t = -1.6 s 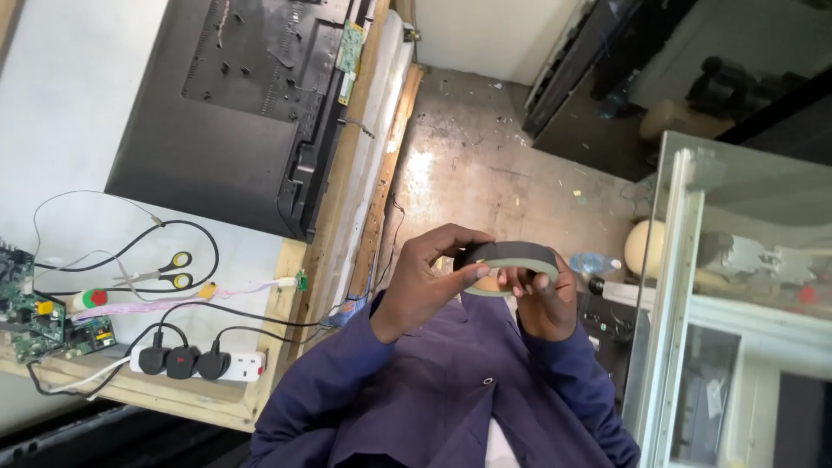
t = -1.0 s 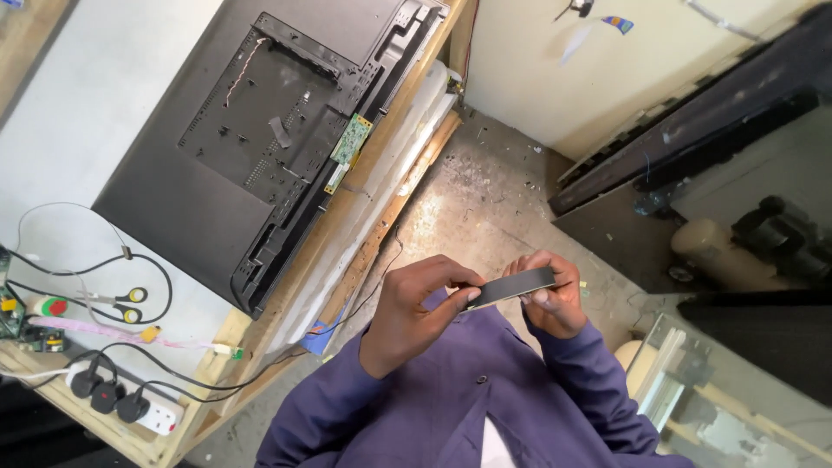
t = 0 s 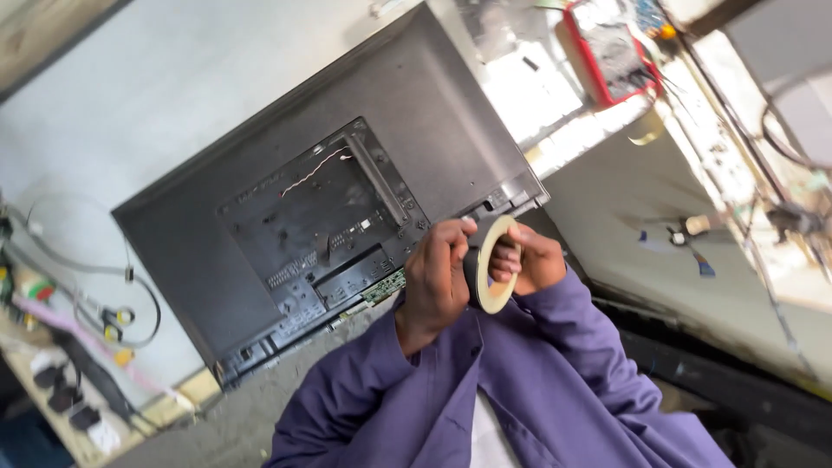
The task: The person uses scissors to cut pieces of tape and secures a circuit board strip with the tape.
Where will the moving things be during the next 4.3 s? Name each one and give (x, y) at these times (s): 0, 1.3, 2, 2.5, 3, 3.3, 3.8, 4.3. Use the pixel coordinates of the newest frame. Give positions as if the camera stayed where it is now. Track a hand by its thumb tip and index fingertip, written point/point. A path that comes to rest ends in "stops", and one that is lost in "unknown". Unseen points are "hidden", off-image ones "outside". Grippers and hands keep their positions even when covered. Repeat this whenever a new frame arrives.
black tape roll with yellow backing: (493, 263) (476, 207) outside outside (232, 420) (338, 264) (444, 182) (442, 187)
yellow and black handled scissors: (104, 316) (104, 316) (104, 316) (112, 309) (159, 300) (427, 180) (480, 142) (482, 144)
left hand: (453, 240)/(462, 258) (424, 207)/(428, 207) outside outside (153, 434)/(174, 428) (346, 277)/(357, 277) (491, 174)/(490, 169) (478, 234)/(480, 230)
right hand: (510, 230)/(513, 243) (471, 178)/(478, 204) (151, 376)/(173, 355) (124, 311)/(130, 301) (181, 302)/(194, 300) (442, 193)/(451, 186) (497, 163)/(501, 156) (501, 167)/(501, 148)

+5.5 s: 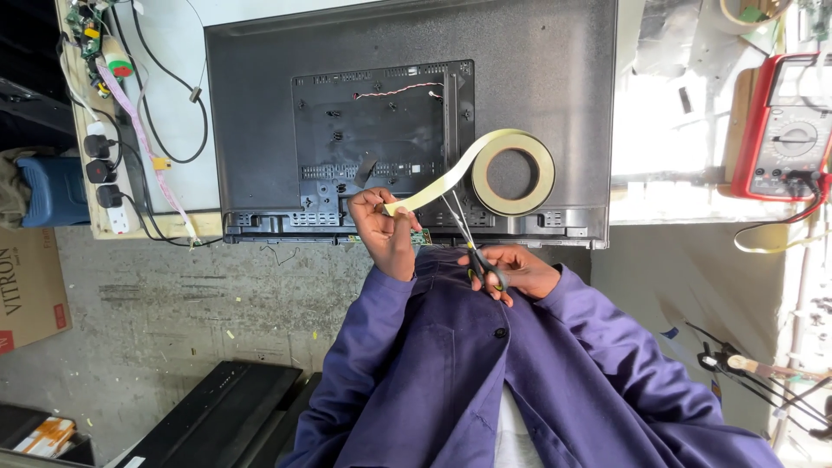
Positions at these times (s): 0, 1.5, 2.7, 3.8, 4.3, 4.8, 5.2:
yellow and black handled scissors: (471, 244) (442, 214) (443, 212) (583, 134) (564, 106) stops
short yellow-backed tape piece: (413, 200) (411, 194) (403, 193) (364, 131) stops
left hand: (403, 206)/(379, 207) (394, 202)/(381, 198) (386, 202)/(369, 179) (369, 158)/(354, 132) (457, 184)/(440, 184) (439, 189)/(438, 191) (421, 214)/(428, 213)
right hand: (486, 279)/(463, 267) (454, 249)/(436, 228) (451, 248)/(436, 230) (582, 165)/(600, 141) (578, 135)/(587, 123) (492, 169)/(494, 154) (457, 188)/(447, 176)

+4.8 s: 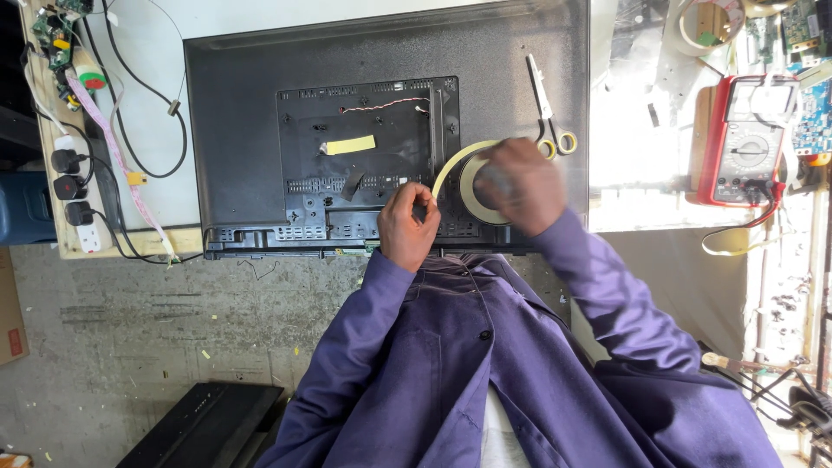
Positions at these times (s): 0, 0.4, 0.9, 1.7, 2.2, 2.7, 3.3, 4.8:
left hand: (427, 201)/(426, 202) (410, 225)/(418, 224) (358, 330)/(359, 320) (463, 216)/(469, 222) (470, 219)/(473, 225) (474, 219)/(475, 226) (472, 220)/(473, 227) (442, 250)/(444, 249)
right hand: (478, 180)/(479, 166) (444, 199)/(435, 188) (448, 214)/(443, 200) (453, 234)/(460, 223) (471, 240)/(467, 236) (468, 239)/(471, 234) (465, 243)/(472, 238) (446, 257)/(445, 256)

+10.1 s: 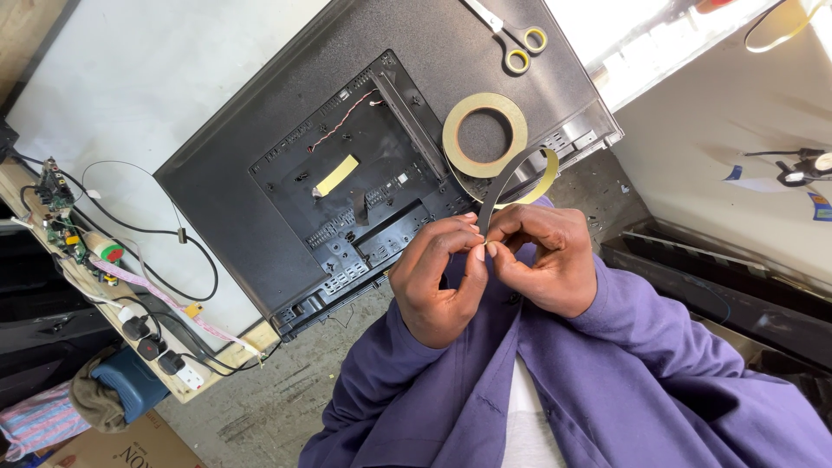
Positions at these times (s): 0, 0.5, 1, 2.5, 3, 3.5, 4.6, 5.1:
left hand: (476, 238)/(482, 240) (467, 233)/(479, 234) (495, 230)/(499, 206) (486, 208)/(489, 210) (486, 209)/(490, 214) (486, 210)/(489, 218) (492, 210)/(497, 207) (489, 210)/(496, 216)
right hand: (480, 243)/(487, 247) (499, 239)/(500, 249) (515, 221)/(514, 230) (502, 201)/(508, 204) (506, 201)/(506, 207) (501, 209)/(509, 214) (506, 206)/(506, 210) (510, 209)/(506, 214)

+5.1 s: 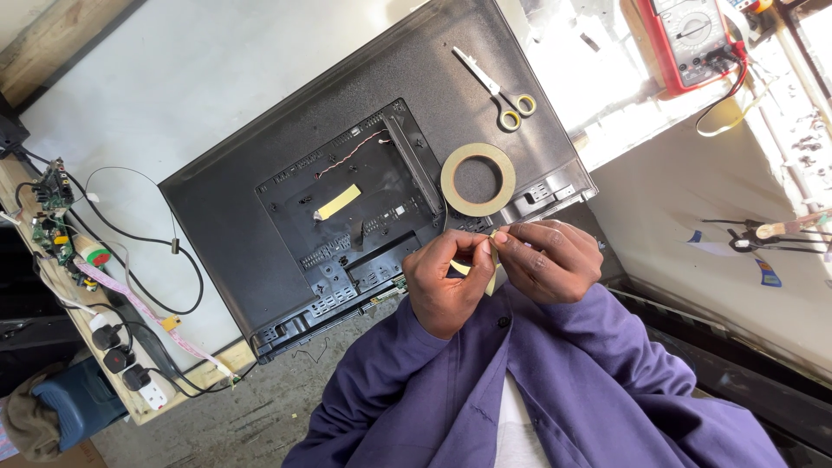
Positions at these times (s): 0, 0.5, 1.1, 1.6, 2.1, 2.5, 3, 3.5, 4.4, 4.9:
black tape roll with yellow backing: (477, 179) (477, 179) (477, 179) (477, 179) (477, 179) (480, 178) (482, 162) (439, 162) (448, 222) (536, 282)
left hand: (481, 238)/(488, 243) (484, 239)/(490, 243) (463, 240)/(462, 237) (471, 245)/(473, 244) (481, 212)/(489, 192) (462, 168)/(450, 151) (462, 153)/(451, 133) (402, 157)/(405, 128) (400, 224)/(413, 177) (531, 286)/(523, 229)
right hand: (500, 237)/(496, 242) (491, 235)/(497, 245) (557, 161)/(560, 165) (582, 148)/(569, 158) (600, 253)/(562, 279) (713, 260)/(669, 282) (808, 249)/(764, 273) outside/(829, 248) outside (826, 187)/(760, 242)

